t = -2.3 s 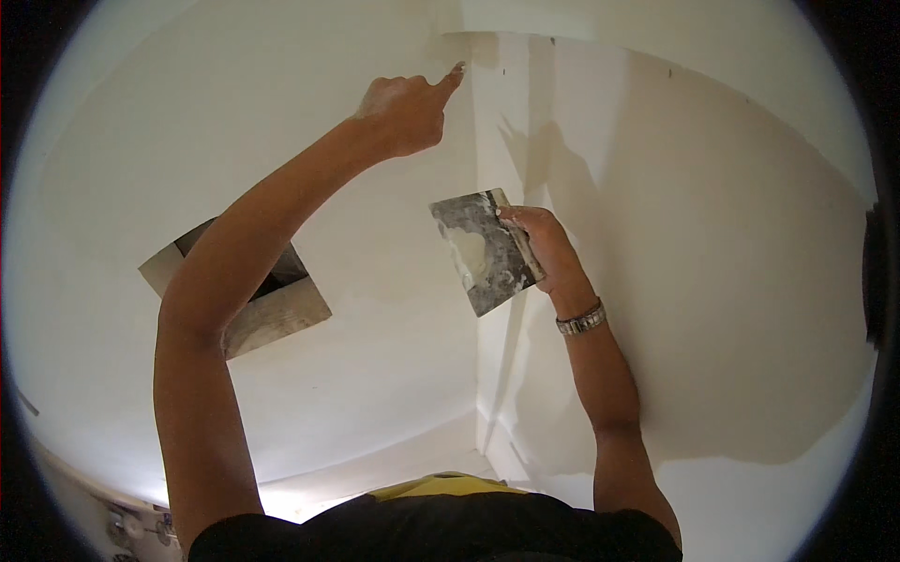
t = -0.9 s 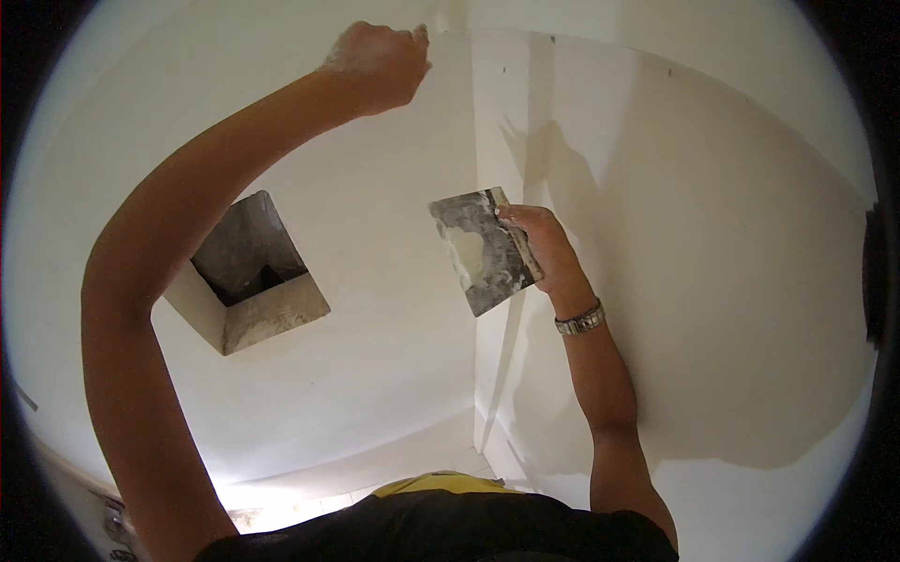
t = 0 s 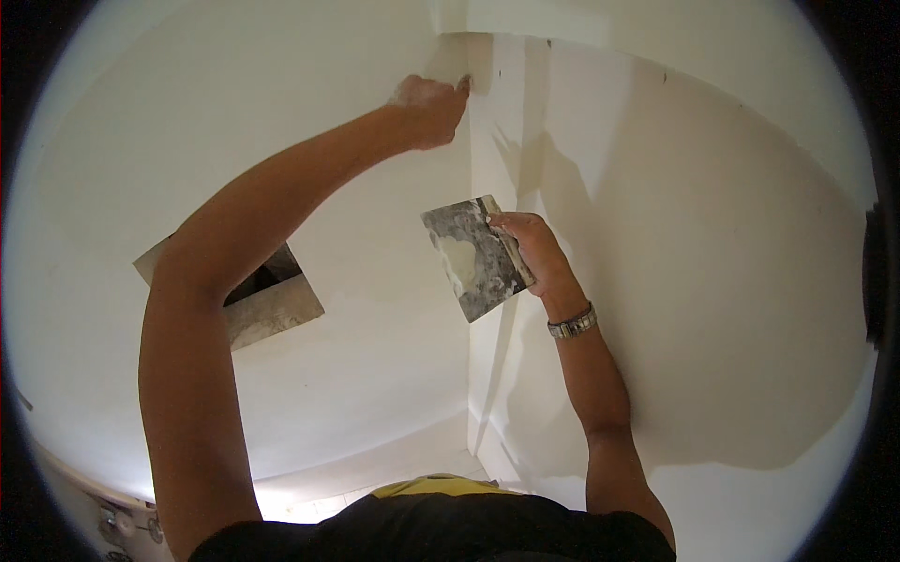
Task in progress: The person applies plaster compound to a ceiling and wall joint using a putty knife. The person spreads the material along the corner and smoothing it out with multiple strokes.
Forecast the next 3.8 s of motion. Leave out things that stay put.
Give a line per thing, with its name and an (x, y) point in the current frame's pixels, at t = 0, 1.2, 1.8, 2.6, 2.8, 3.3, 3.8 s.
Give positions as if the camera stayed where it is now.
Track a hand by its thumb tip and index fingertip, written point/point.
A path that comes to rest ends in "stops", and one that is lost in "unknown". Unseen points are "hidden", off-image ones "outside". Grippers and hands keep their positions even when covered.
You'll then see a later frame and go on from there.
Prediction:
left hand: (436, 112)/(463, 68) (471, 95)/(443, 50) (457, 89)/(461, 52) (422, 80)/(429, 54) (426, 69)/(423, 22) (430, 80)/(439, 48) (452, 64)/(454, 24)

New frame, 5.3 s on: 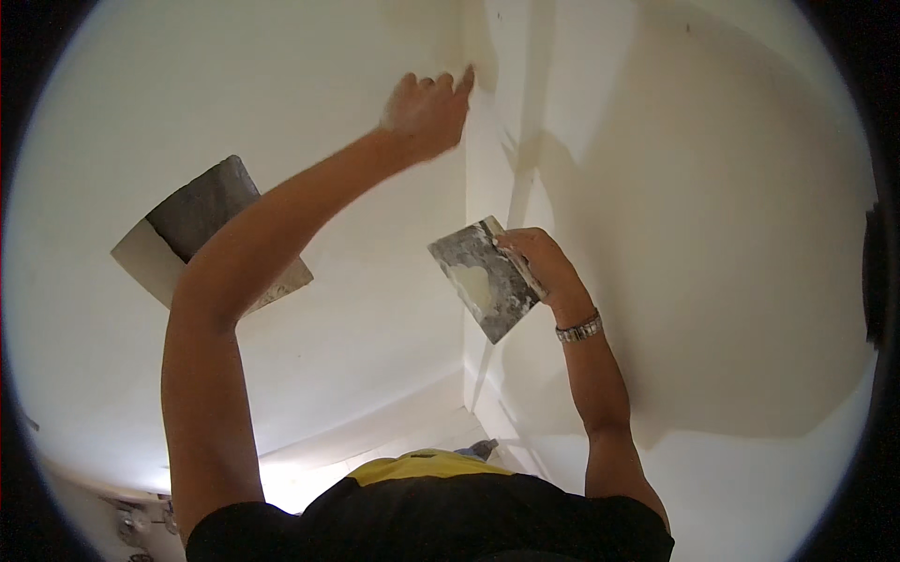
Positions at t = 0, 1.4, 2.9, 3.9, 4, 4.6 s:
wide metal putty knife with plaster: (487, 277) (497, 296) (362, 282) (269, 334) (300, 322) (309, 320)
left hand: (455, 115)/(466, 79) (398, 9)/outside (310, 354)/(323, 362) (276, 397)/(268, 379) (296, 392)/(275, 374) (294, 382)/(290, 363)
right hand: (499, 237)/(491, 250) (526, 262)/(515, 266) (372, 261)/(354, 265) (302, 347)/(290, 333) (321, 345)/(311, 335) (324, 356)/(320, 345)

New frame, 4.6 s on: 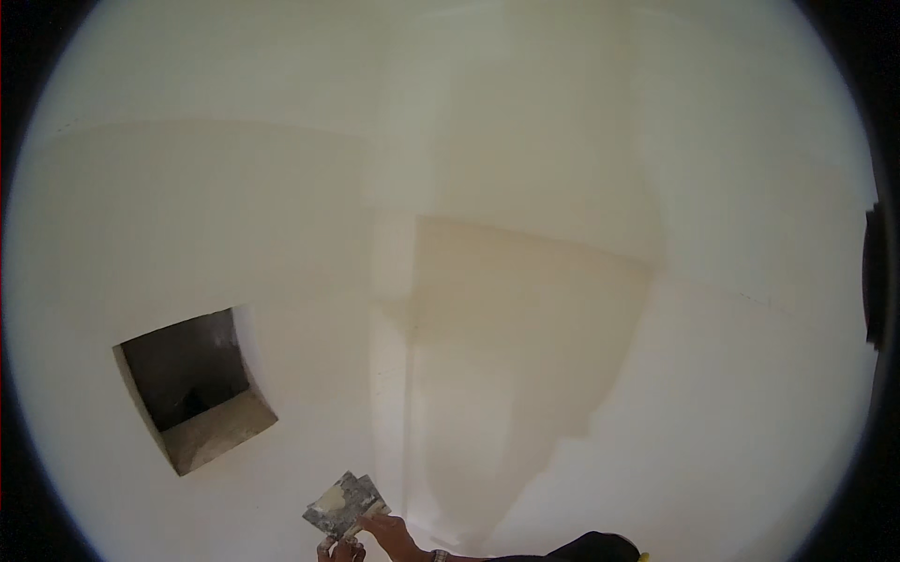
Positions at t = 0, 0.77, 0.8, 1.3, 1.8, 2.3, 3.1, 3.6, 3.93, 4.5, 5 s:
wide metal putty knife with plaster: (345, 507) (405, 486) (410, 488) (441, 507) (459, 494) (450, 486) (429, 489) (420, 483) (438, 495) (448, 509) (433, 495)
left hand: (353, 549)/(342, 539) (161, 417)/(155, 407) (159, 416)/(154, 406) (209, 395)/(202, 392) (221, 388)/(210, 384) (199, 384)/(190, 375) (175, 382)/(164, 377) (158, 395)/(147, 393) (343, 504)/(351, 508) (285, 483)/(283, 482) (390, 466)/(409, 467)
right hand: (367, 527)/(357, 523) (427, 480)/(415, 475) (432, 482)/(420, 477) (456, 501)/(450, 495) (469, 488)/(468, 485) (461, 480)/(459, 476) (445, 481)/(439, 480) (435, 474)/(426, 473) (449, 484)/(443, 484) (467, 498)/(462, 498) (447, 478)/(440, 480)

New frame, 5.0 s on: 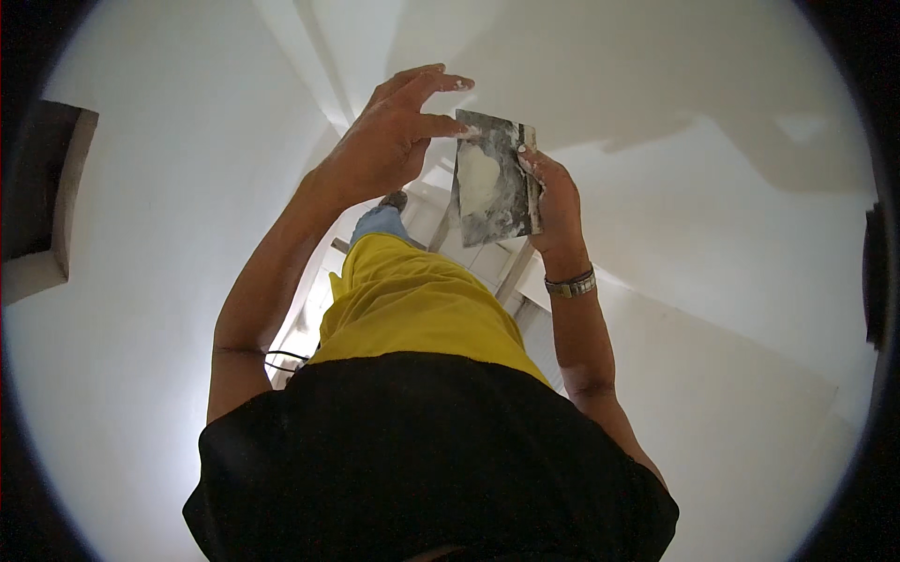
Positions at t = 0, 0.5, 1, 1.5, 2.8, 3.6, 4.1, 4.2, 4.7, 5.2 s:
wide metal putty knife with plaster: (495, 178) (493, 170) (507, 162) (517, 156) hidden (600, 238) (578, 212) (574, 206) (577, 207) (584, 240)
right hand: (531, 154)/(510, 148) (526, 146)/(506, 140) (540, 142)/(524, 140) (549, 146)/(538, 139) (599, 265)/(595, 256) (604, 273)/(604, 259) (580, 256)/(584, 242) (581, 257)/(585, 243) (581, 261)/(587, 248) (582, 280)/(588, 268)

